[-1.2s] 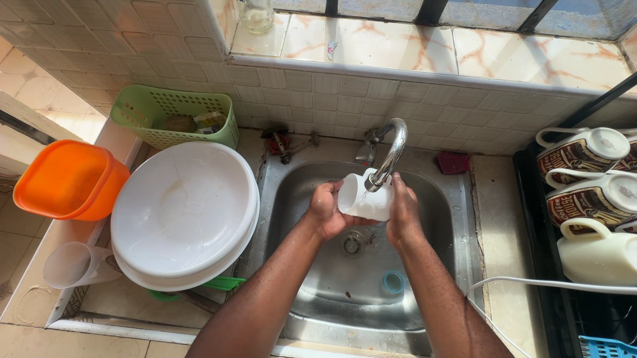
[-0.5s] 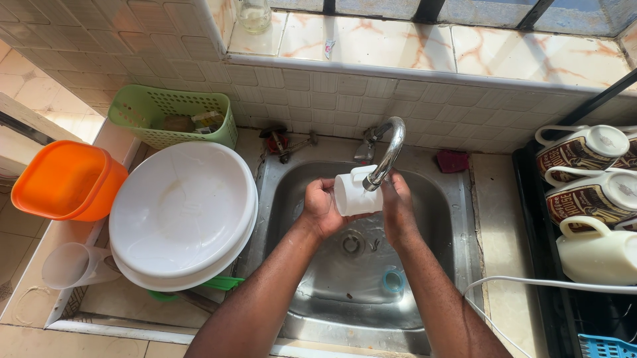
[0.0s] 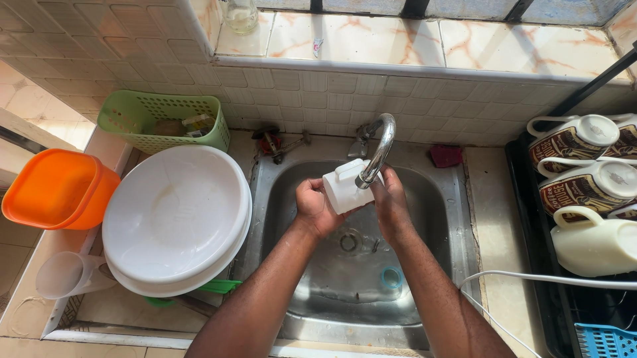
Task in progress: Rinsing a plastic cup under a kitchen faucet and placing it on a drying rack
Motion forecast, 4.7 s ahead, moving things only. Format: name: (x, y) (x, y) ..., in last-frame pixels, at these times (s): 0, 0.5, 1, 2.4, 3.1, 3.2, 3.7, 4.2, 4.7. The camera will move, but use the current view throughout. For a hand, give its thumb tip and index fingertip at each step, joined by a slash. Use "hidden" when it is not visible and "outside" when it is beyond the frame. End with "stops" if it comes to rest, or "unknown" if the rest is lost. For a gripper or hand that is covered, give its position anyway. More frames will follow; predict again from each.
white plastic cup with handle: (349, 188) (346, 191) (343, 192) (371, 200) (366, 195) (364, 192) (365, 187) stops
left hand: (326, 177)/(350, 168) (326, 180)/(352, 172) (327, 182)/(348, 175) (333, 188)/(336, 182) (336, 182)/(341, 175) (336, 178)/(344, 173) (342, 163)/(354, 169) (344, 165)/(356, 171) (345, 174)/(343, 167)
right hand: (368, 170)/(365, 166) (364, 171)/(361, 166) (364, 173)/(360, 162) (373, 174)/(361, 172) (379, 177)/(365, 180) (378, 176)/(362, 180) (375, 172)/(355, 179) (372, 171)/(355, 178) (376, 170)/(365, 176)

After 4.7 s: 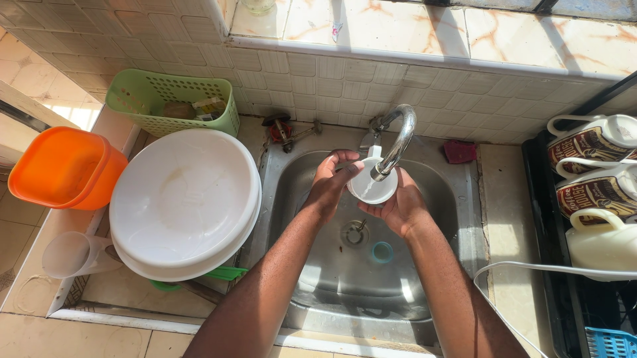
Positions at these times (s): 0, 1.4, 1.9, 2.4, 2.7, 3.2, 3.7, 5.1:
white plastic cup with handle: (373, 180) (353, 170) (343, 196) (346, 208) (345, 214) (347, 206) (347, 207) (352, 195)
left hand: (359, 166)/(356, 159) (342, 147)/(338, 154) (309, 142)/(323, 159) (319, 154)/(321, 159) (322, 159)/(323, 161) (326, 163)/(328, 164) (342, 164)/(339, 167) (349, 172)/(351, 189)
right hand: (390, 163)/(377, 168) (375, 169)/(360, 166) (360, 176)/(352, 187) (356, 190)/(358, 196) (348, 196)/(353, 202) (347, 196)/(357, 192) (346, 194)/(363, 190) (331, 212)/(351, 179)

